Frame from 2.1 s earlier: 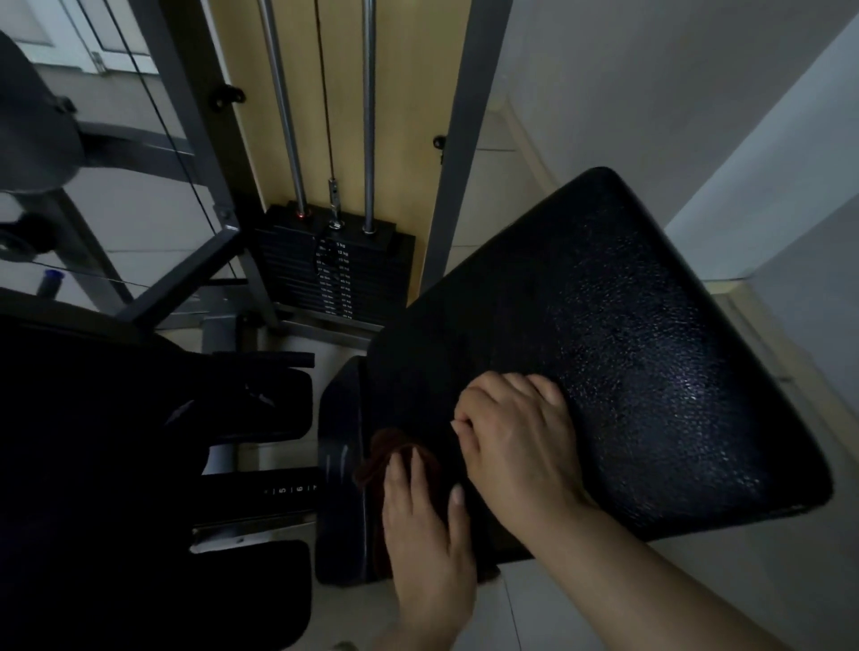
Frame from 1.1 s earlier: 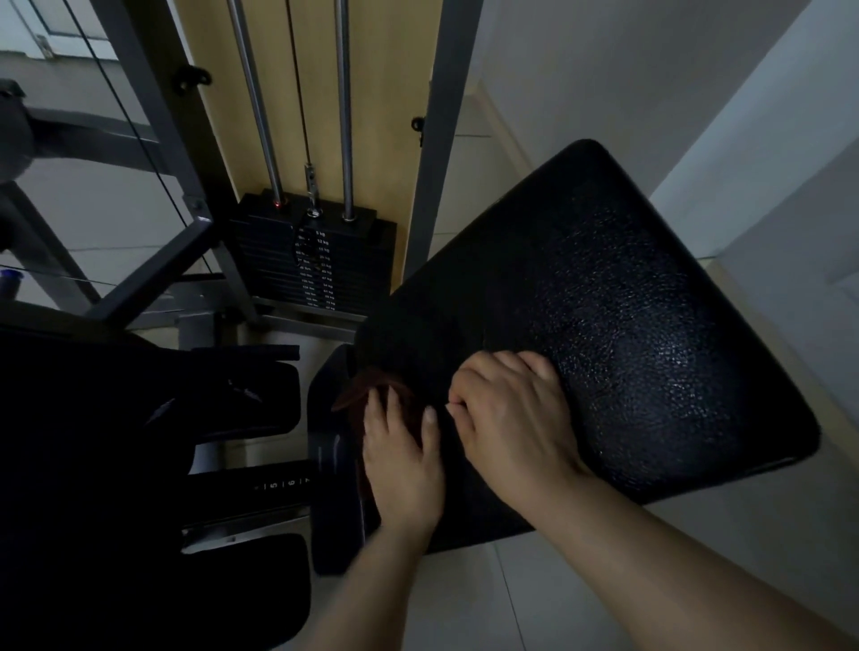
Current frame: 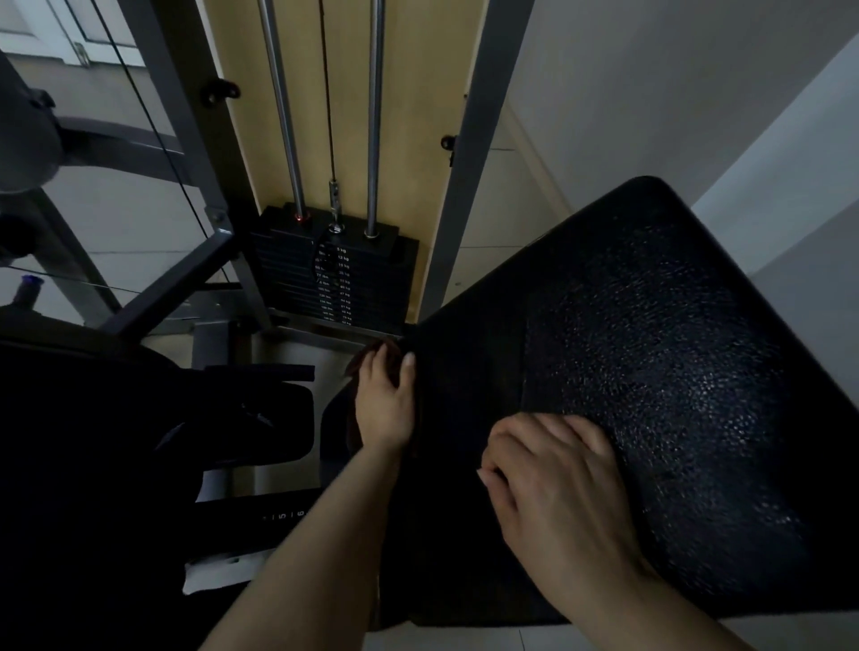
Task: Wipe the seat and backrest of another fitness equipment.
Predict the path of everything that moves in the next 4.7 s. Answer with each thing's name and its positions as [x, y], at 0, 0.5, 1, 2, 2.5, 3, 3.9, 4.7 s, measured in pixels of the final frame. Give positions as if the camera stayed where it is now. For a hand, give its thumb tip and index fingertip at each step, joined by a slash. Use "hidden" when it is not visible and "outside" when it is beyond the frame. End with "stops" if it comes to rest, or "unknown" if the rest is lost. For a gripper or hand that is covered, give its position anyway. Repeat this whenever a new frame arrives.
dark red-brown cleaning cloth: [370, 376] [513, 246] [648, 206] [735, 374] [763, 407] [734, 359] [630, 606] [700, 586]
left hand: [409, 352]/[386, 343] [555, 203]/[543, 234] [812, 248]/[763, 261] [590, 291]/[557, 245] [578, 295]/[554, 248] [574, 295]/[553, 247] [563, 360]/[538, 293] [558, 373]/[533, 308]
right hand: [480, 480]/[485, 475] [543, 404]/[544, 406] outside/[857, 176] [723, 323]/[742, 230] [766, 403]/[769, 287] [735, 306]/[729, 232] [604, 598]/[710, 589] [643, 544]/[797, 561]

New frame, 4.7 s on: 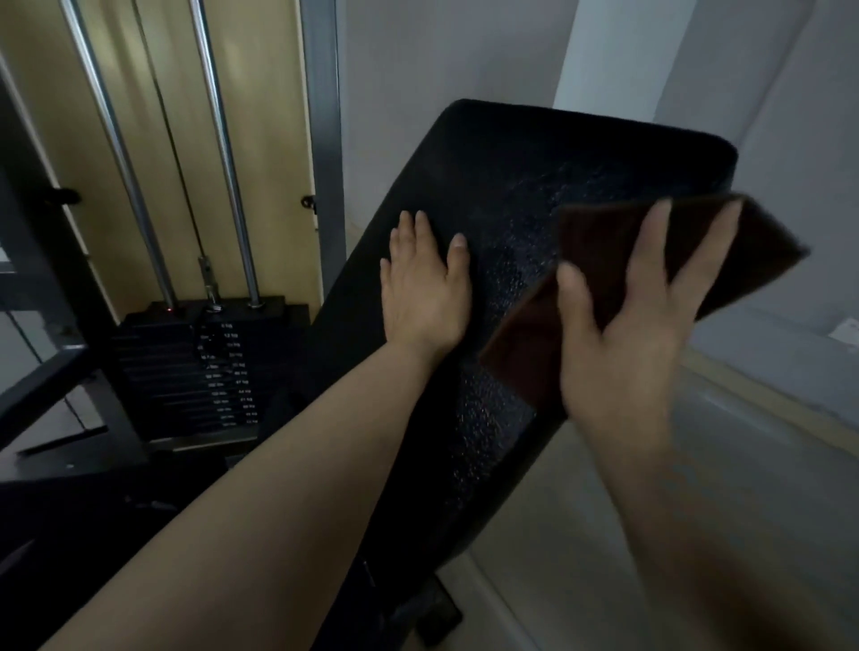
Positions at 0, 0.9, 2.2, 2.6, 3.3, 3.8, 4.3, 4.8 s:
dark red-brown cleaning cloth: [624, 275] [523, 414] [361, 437] [366, 482] [336, 441] [168, 509] [278, 392] [261, 413]
left hand: [455, 234]/[416, 206] [412, 356]/[391, 305] [415, 444]/[380, 409] [441, 498]/[390, 441] [380, 426]/[352, 397] [188, 512]/[198, 472] [291, 392]/[286, 376] [288, 420]/[286, 401]
right hand: [568, 262]/[660, 205] [475, 460]/[493, 381] [380, 405]/[358, 376] [370, 436]/[357, 394] [357, 432]/[355, 382] [299, 525]/[289, 469] [259, 554]/[255, 471] [330, 562]/[341, 513]

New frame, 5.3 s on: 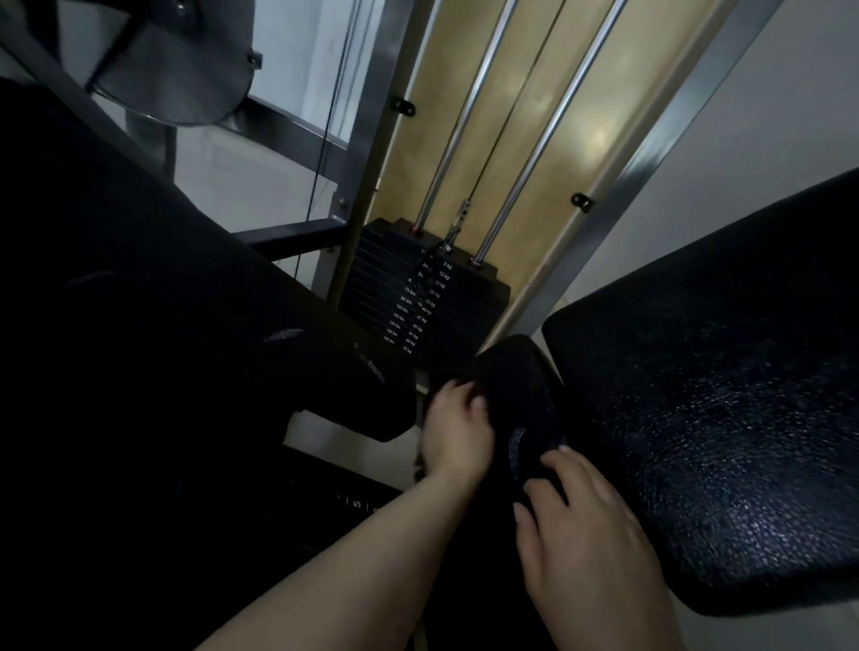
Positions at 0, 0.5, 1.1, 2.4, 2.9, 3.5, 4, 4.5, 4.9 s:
dark red-brown cleaning cloth: [443, 396] [443, 392] [517, 342] [441, 406] [442, 507] [469, 472] [461, 452] [505, 392] [530, 467]
left hand: [477, 393]/[472, 376] [463, 385]/[457, 378] [536, 352]/[535, 339] [454, 403]/[456, 391] [462, 527]/[449, 487] [500, 497]/[491, 452] [436, 434]/[490, 428] [456, 472]/[448, 448] [453, 459]/[447, 441]
right hand: [521, 510]/[534, 510] [530, 496]/[527, 518] [539, 491]/[534, 503] [549, 476]/[531, 439] [554, 485]/[536, 441] [556, 486]/[536, 443] [500, 490]/[484, 436] [505, 395]/[512, 343] [529, 558]/[555, 459]

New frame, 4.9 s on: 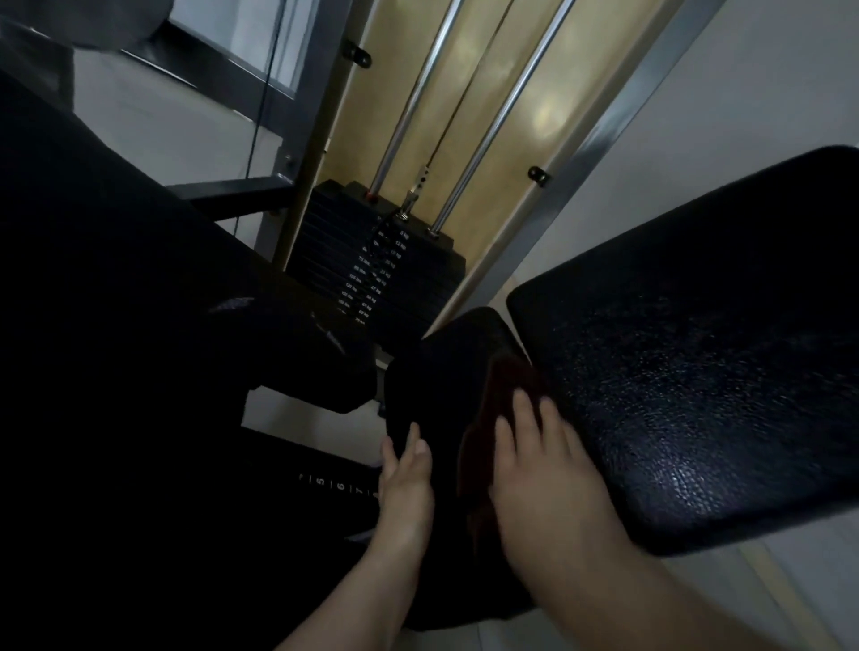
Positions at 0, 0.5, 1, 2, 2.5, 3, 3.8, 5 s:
dark red-brown cleaning cloth: [497, 436] [471, 361] [475, 383] [418, 352] [395, 375] [379, 419] [386, 433] [462, 574]
left hand: [420, 432]/[411, 414] [418, 421]/[405, 415] [432, 436]/[411, 410] [369, 431]/[373, 412] [460, 304]/[457, 312] [409, 392]/[403, 378] [406, 406]/[387, 408] [520, 585]/[521, 511]
right hand: [496, 520]/[520, 428] [474, 365]/[484, 312] [480, 383]/[487, 326] [392, 389]/[400, 371] [467, 341]/[460, 322] [456, 377]/[478, 323] [463, 415]/[483, 356] [480, 390]/[480, 426]

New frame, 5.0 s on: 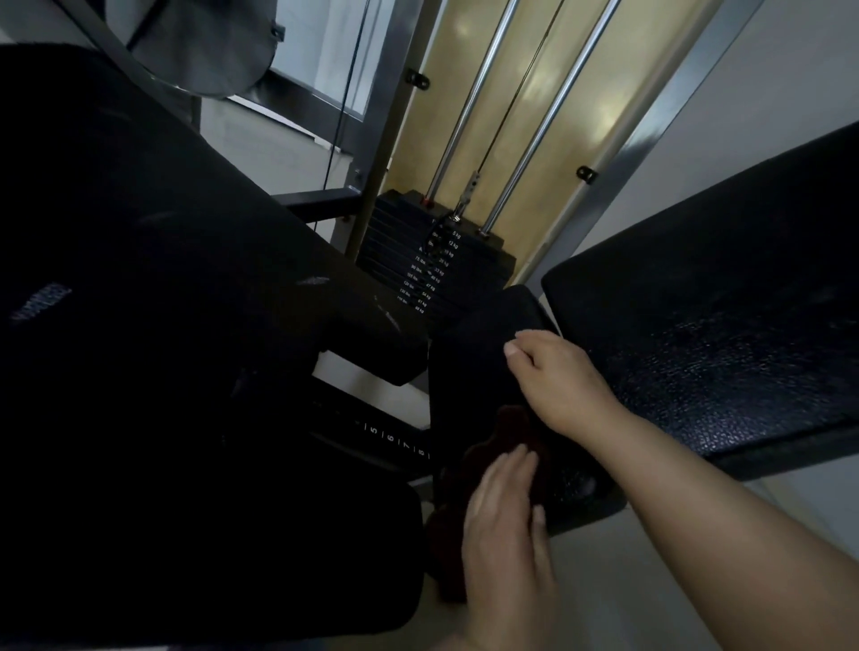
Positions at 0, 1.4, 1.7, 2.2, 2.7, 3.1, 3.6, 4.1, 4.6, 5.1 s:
dark red-brown cleaning cloth: [483, 490] [526, 509] [534, 492] [515, 517] [510, 485] [510, 454] [507, 401] [479, 340] [510, 413] [488, 337]
left hand: [534, 505]/[537, 442] [534, 467]/[522, 432] [467, 384]/[501, 376] [503, 374]/[508, 372] [483, 380]/[479, 366] [458, 389]/[467, 372] [407, 363]/[421, 341] [429, 356]/[446, 369] stops
right hand: [506, 344]/[508, 378] [520, 404]/[487, 407] [507, 534]/[514, 482] [556, 449]/[552, 432] [551, 418]/[558, 394] [501, 510]/[528, 426] [527, 401]/[529, 380] [502, 310]/[506, 285] [528, 426]/[533, 401] [496, 340]/[489, 284]

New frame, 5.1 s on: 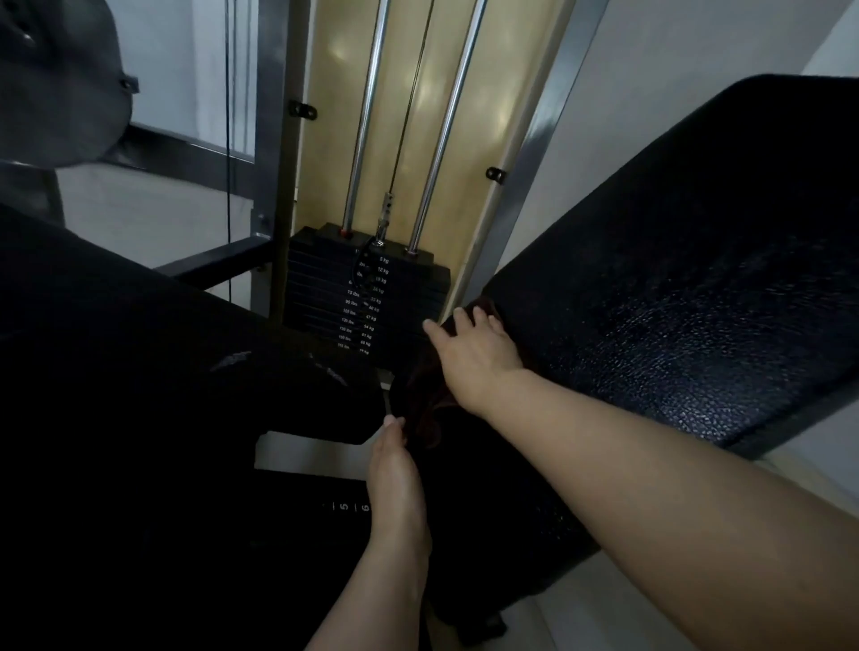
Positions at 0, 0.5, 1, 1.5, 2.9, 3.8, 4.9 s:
dark red-brown cleaning cloth: [443, 369] [445, 362] [394, 348] [367, 375] [278, 329] [274, 382] [234, 358]
left hand: [391, 416]/[408, 413] [376, 404]/[409, 405] [269, 344]/[271, 329] [236, 327]/[220, 303] [217, 358]/[206, 342] [209, 353]/[202, 338] [150, 366]/[148, 343]
right hand: [452, 371]/[430, 313] [447, 394]/[427, 353] [427, 336]/[415, 323] [357, 331]/[384, 328] [254, 343]/[253, 329] [269, 308]/[272, 327] [178, 376]/[203, 350]

